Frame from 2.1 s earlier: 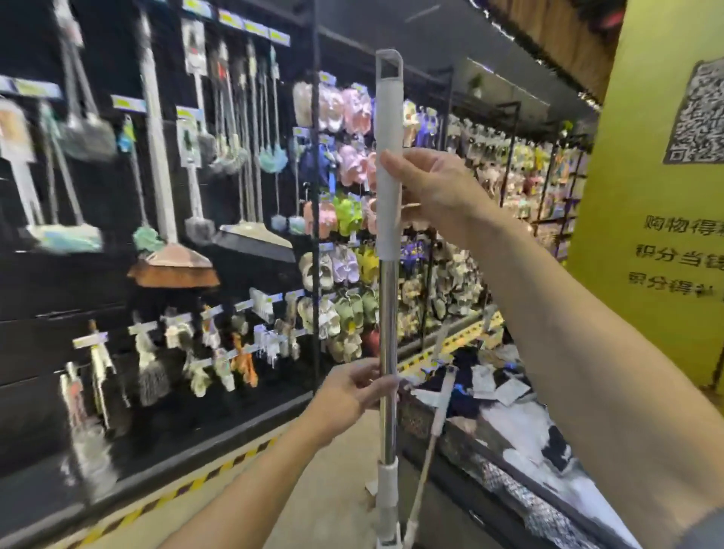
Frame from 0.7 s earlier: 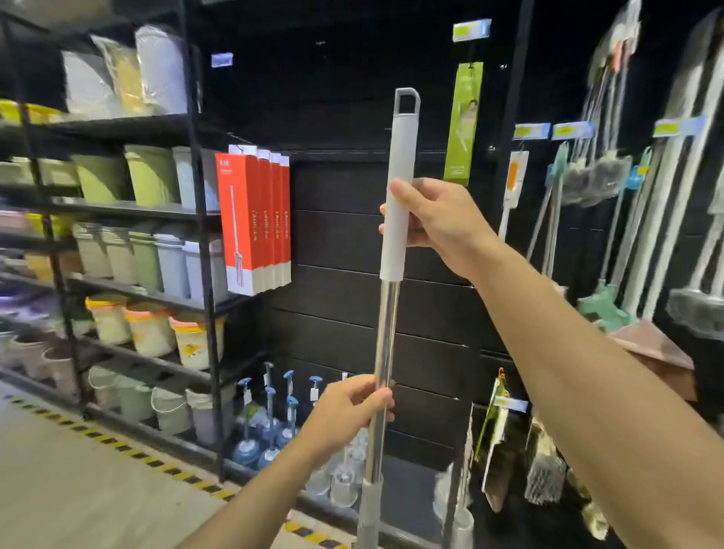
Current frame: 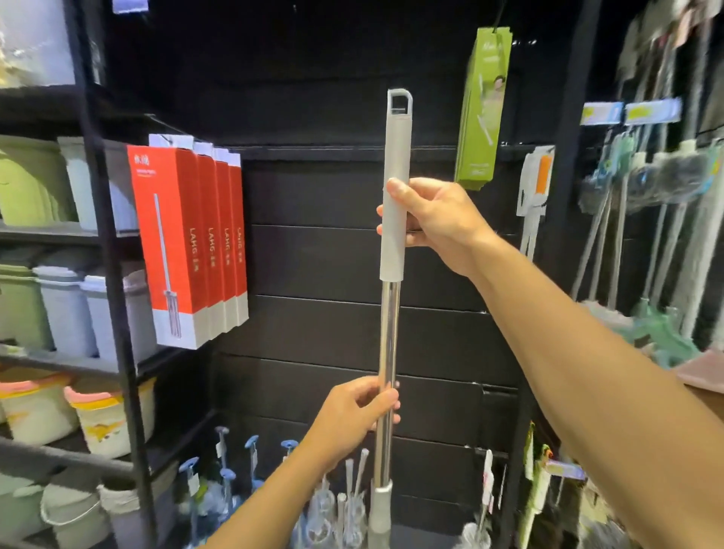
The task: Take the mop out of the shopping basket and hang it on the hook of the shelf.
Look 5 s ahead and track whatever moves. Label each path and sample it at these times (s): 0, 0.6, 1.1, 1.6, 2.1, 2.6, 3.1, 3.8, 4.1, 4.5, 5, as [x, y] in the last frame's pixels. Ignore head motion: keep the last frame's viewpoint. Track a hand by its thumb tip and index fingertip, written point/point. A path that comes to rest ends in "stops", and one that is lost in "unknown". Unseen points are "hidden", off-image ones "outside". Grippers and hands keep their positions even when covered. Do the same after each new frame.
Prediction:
white mop with steel pole: [384, 441] [379, 336] [386, 299] [384, 291] [384, 287] [390, 284] [392, 279] [392, 287] [392, 287] [392, 287] hidden
left hand: [390, 391]/[397, 389] [386, 305]/[389, 310] [392, 271]/[394, 277] [390, 267]/[392, 274] [391, 268]/[393, 273] [396, 266]/[397, 271] [397, 264]/[399, 265] [387, 279]/[384, 270] [400, 277]/[397, 268] [468, 296]/[468, 280] [712, 447]/[721, 411]
right hand: [390, 183]/[387, 194] [390, 174]/[388, 180] [392, 163]/[392, 167] [389, 174]/[389, 178] [391, 181]/[392, 184] [395, 186]/[395, 189] [396, 188]/[395, 192] [403, 233]/[412, 225] [426, 269]/[439, 258] [498, 308]/[521, 296] outside

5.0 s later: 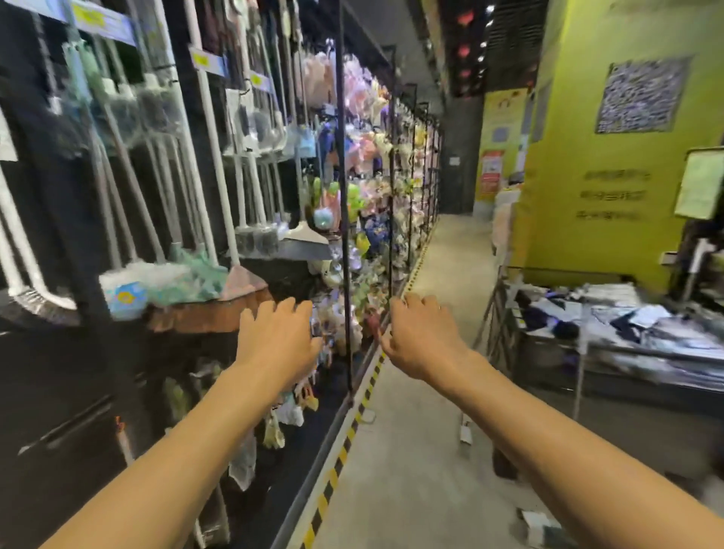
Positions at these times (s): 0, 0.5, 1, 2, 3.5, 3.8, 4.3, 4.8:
white mop with steel pole: [578, 402] [578, 402] [578, 402] [578, 402] [586, 396] [597, 372] [623, 312] [621, 301]
left hand: [324, 332]/[310, 305] [525, 330]/[510, 306] [581, 305]/[571, 288] [596, 337]/[583, 330] [592, 403]/[590, 403] [599, 378]/[600, 378] [614, 308]/[610, 307] [607, 289]/[602, 287]
right hand: [380, 333]/[395, 309] [588, 342]/[608, 319] [646, 313]/[666, 295] [647, 333]/[653, 326] [592, 332]/[589, 331] [603, 299]/[599, 296] [627, 205]/[618, 206] [637, 142]/[621, 145]

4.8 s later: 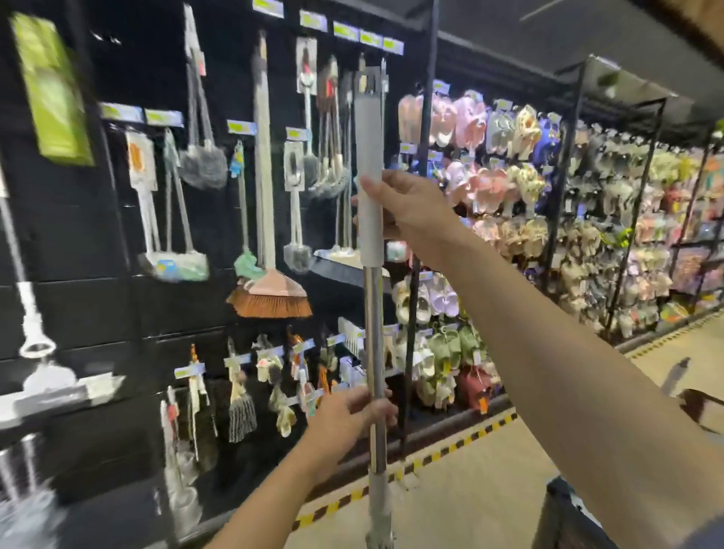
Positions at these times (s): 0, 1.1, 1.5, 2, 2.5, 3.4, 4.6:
white mop with steel pole: [378, 430] [1, 405] outside outside outside outside [2, 269]
left hand: [386, 405]/[391, 402] [3, 372]/[15, 371] outside outside outside outside outside
right hand: [364, 182]/[359, 187] outside outside outside outside outside outside

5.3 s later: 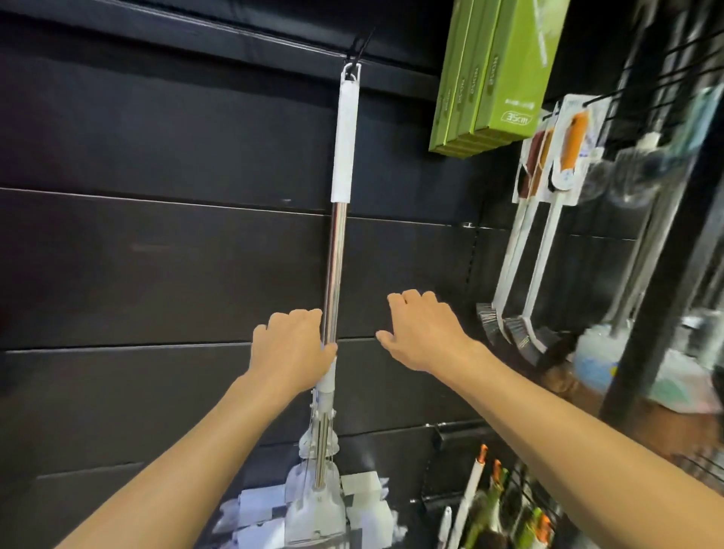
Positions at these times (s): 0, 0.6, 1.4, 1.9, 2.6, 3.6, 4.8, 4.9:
left hand: [336, 339]/[317, 319] [559, 446]/[529, 393] unknown
right hand: [379, 329]/[394, 303] [613, 480]/[629, 438] unknown

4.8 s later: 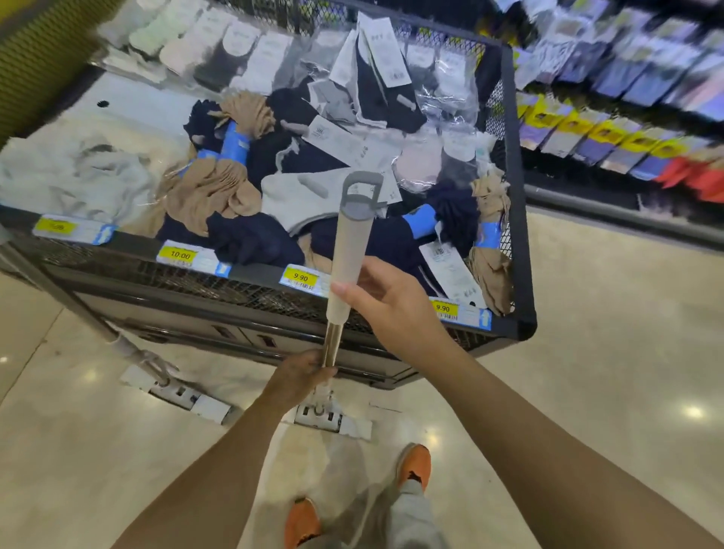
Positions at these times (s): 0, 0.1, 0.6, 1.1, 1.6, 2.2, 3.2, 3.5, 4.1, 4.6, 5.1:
white mop with steel pole: [329, 360] [332, 361] [402, 372] outside outside outside outside outside hidden hidden hidden
left hand: [331, 375]/[334, 369] [336, 376]/[338, 369] [441, 393]/[443, 375] outside unknown
right hand: [337, 282]/[333, 265] [347, 282]/[343, 263] outside/[692, 109] unknown

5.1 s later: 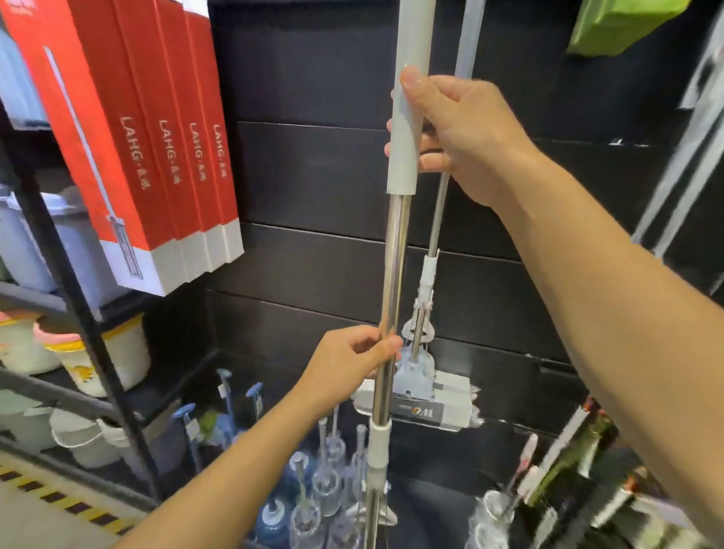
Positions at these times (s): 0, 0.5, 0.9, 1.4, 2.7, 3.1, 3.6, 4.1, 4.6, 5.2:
white mop with steel pole: [384, 379] [409, 301] [414, 266] [425, 247] [431, 233] [435, 233] [431, 238] [431, 238] [431, 238] hidden
left hand: [394, 337]/[396, 352] [426, 260]/[425, 276] [431, 229]/[429, 244] [441, 214]/[439, 227] [443, 205]/[440, 217] [447, 205]/[445, 216] [430, 219]/[429, 204] [416, 264]/[410, 248] [569, 321]/[571, 282] outside
right hand: [401, 73]/[394, 99] [449, 11]/[440, 47] outside/[451, 22] outside/[458, 9] [461, 47]/[455, 62] [462, 51]/[457, 65] [450, 120]/[462, 110] [452, 259]/[476, 240] [627, 363]/[682, 337] unknown

